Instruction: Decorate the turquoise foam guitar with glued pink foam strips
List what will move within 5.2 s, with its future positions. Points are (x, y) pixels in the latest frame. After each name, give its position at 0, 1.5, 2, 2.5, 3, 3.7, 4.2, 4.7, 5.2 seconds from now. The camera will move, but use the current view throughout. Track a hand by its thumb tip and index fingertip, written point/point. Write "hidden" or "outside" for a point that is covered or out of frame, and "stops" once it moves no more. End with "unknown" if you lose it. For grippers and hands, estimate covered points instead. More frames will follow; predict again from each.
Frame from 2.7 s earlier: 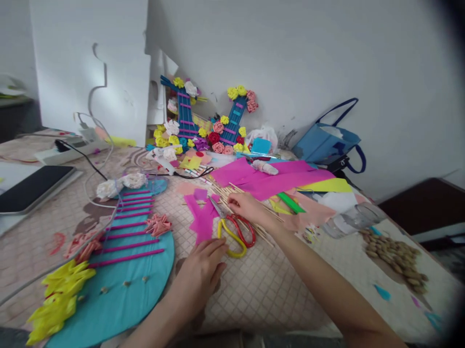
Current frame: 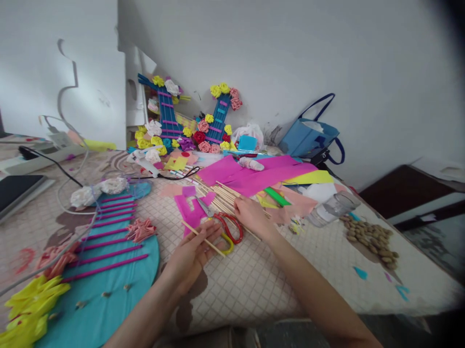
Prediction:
white hot glue gun: (147, 166) (147, 166) (147, 166) (147, 166) (147, 166) (128, 176) (141, 162) (134, 162) (133, 165)
thin wooden stick: (204, 239) (201, 241) (202, 231) (198, 228) (189, 225) (179, 240) (173, 242) (171, 241) (171, 236)
thin wooden stick: hidden (204, 178) (226, 212) (202, 226) (192, 224) (179, 237) (174, 239) (171, 239) (171, 233)
left hand: (208, 230)/(215, 223) (203, 232)/(209, 224) (201, 222)/(205, 214) (197, 217)/(203, 209) (192, 216)/(197, 211) (162, 229)/(167, 228) (155, 232)/(167, 230) (152, 230)/(164, 229) (151, 227)/(160, 225)
right hand: (238, 209)/(234, 209) (208, 183)/(213, 182) (236, 219)/(237, 224) (218, 237)/(220, 239) (208, 236)/(212, 240) (147, 179)/(146, 178) (144, 173)/(146, 167) (138, 171)/(144, 165) (151, 166)/(152, 162)

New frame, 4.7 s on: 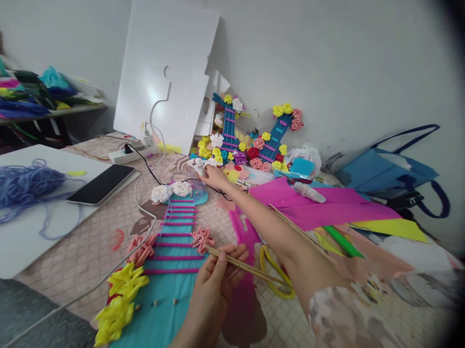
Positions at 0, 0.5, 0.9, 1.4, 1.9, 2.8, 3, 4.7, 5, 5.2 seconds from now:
red pliers with cloth-wrapped handle: (307, 191) (307, 191) (307, 191) (307, 191) (307, 191) (307, 191) (307, 191) (337, 187) (335, 199) (334, 209)
thin wooden stick: (246, 268) (242, 260) (239, 248) (252, 252) (253, 251) (264, 268) (271, 271) (266, 248) (266, 245) (272, 252)
thin wooden stick: (246, 265) (242, 257) (239, 245) (252, 249) (253, 249) (264, 265) (271, 269) (268, 249) (267, 246) (274, 254)
left hand: (230, 250)/(233, 249) (224, 243)/(228, 242) (228, 236)/(234, 234) (244, 240)/(249, 232) (248, 240)/(253, 237) (265, 262)/(266, 254) (275, 278)/(275, 295) (274, 257)/(266, 272) (273, 254)/(265, 269) (281, 260)/(270, 275)
right hand: (200, 177)/(204, 172) (214, 175)/(214, 171) (254, 236)/(258, 248) (276, 263)/(282, 279) (274, 267)/(278, 276) (284, 263)/(291, 271) (279, 269)/(285, 275) (330, 199)/(331, 184) unknown

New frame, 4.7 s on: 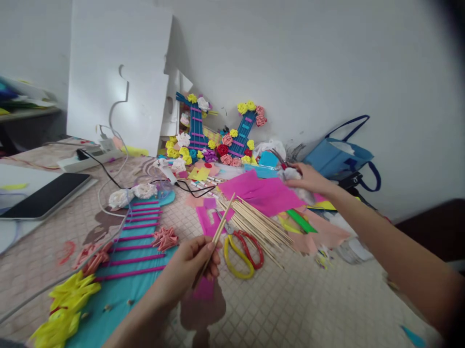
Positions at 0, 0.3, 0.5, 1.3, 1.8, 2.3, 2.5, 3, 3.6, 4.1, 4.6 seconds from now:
yellow and red handled scissors: (240, 248) (240, 248) (240, 248) (240, 248) (240, 248) (240, 248) (240, 248) (240, 248) (240, 248) (240, 248) (247, 235)
red pliers with cloth-wrapped handle: (291, 174) (287, 185) (284, 194) (266, 247) (259, 244) (255, 217) (253, 214) (249, 197) (266, 180) (269, 189) (269, 189)
thin wooden stick: (217, 235) (217, 233) (223, 238) (229, 241) (230, 230) (229, 207) (229, 204) (217, 199) (220, 216) (207, 214) (205, 223)
thin wooden stick: (219, 236) (218, 234) (225, 239) (231, 242) (231, 231) (230, 208) (230, 205) (217, 201) (220, 218) (208, 216) (205, 225)
left hand: (222, 241)/(218, 258) (221, 239)/(217, 255) (228, 244)/(223, 259) (232, 250)/(226, 265) (225, 243)/(223, 255) (226, 217)/(224, 228) (226, 212)/(224, 223) (217, 206)/(217, 216) (219, 222)/(215, 233) (206, 221)/(202, 230) (201, 232)/(200, 238)

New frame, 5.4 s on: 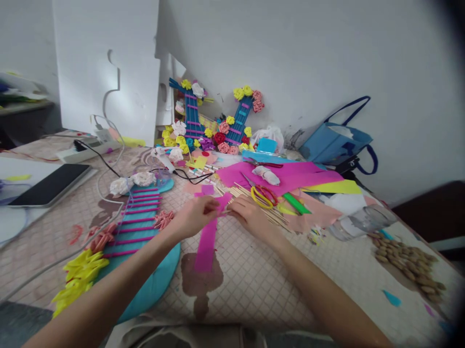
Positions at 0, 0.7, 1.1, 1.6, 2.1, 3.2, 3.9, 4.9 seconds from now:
turquoise foam guitar: (131, 257) (131, 257) (128, 258) (104, 254) stops
pink foam strip: (206, 246) (206, 246) (206, 246) (206, 246) (204, 249) (204, 220) (211, 222) (206, 260)
thin wooden stick: (227, 206) hidden hidden hidden hidden hidden hidden (205, 237)
left hand: (219, 212)/(220, 208) (208, 251)/(214, 234) (176, 259)/(193, 237) (156, 256)/(171, 235) (207, 234)/(205, 225) (207, 205)/(205, 203) (216, 211)/(215, 207) (203, 237)/(203, 239)
right hand: (228, 211)/(227, 213) (243, 205)/(240, 208) (241, 207)/(238, 209) (240, 207)/(237, 209) (243, 206)/(240, 208) (247, 198)/(241, 200) (250, 170)/(251, 173) (216, 235)/(216, 237)

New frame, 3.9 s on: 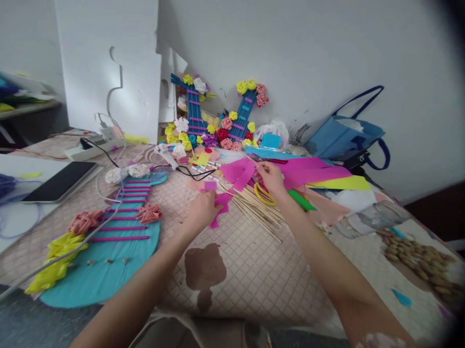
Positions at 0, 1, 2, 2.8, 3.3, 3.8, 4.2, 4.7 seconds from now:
white hot glue gun: (169, 158) (169, 158) (169, 158) (169, 158) (164, 152) (189, 107) (221, 143) (230, 181)
pink foam strip: (214, 217) (209, 255) (211, 248) (191, 229) (196, 229) stops
thin wooden stick: hidden (209, 231) (211, 243) (190, 215) (193, 216) (188, 214) (192, 224) (192, 224)
left hand: (220, 207)/(218, 203) (206, 232)/(206, 234) (191, 253)/(193, 256) (184, 227)/(187, 230) (186, 228)/(189, 228) (187, 226)/(189, 227) (180, 225)/(184, 225) (192, 240)/(198, 227)
right hand: (253, 165)/(254, 168) (220, 230)/(219, 232) (226, 230)/(222, 226) (207, 177)/(204, 179) (162, 157)/(166, 157) (183, 119)/(187, 123) (217, 160)/(225, 166) (228, 196)/(239, 201)

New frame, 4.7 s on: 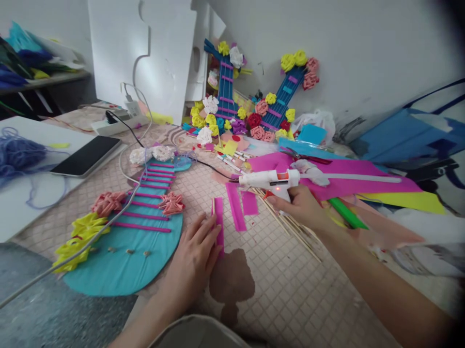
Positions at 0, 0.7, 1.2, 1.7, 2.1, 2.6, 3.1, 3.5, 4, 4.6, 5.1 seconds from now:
white hot glue gun: (270, 180) (264, 204) (260, 225) (256, 238) (255, 240) (256, 240) (253, 239) (251, 231) (250, 217) (247, 199) (245, 190)
right hand: (266, 198)/(277, 206) (265, 222)/(263, 218) (265, 240)/(265, 236) (261, 252)/(267, 249) (261, 255)/(266, 251) (261, 254)/(266, 249) (259, 252)/(262, 246) (257, 244)/(260, 241) (254, 231)/(267, 233) (248, 212)/(255, 214) (246, 205)/(245, 201)

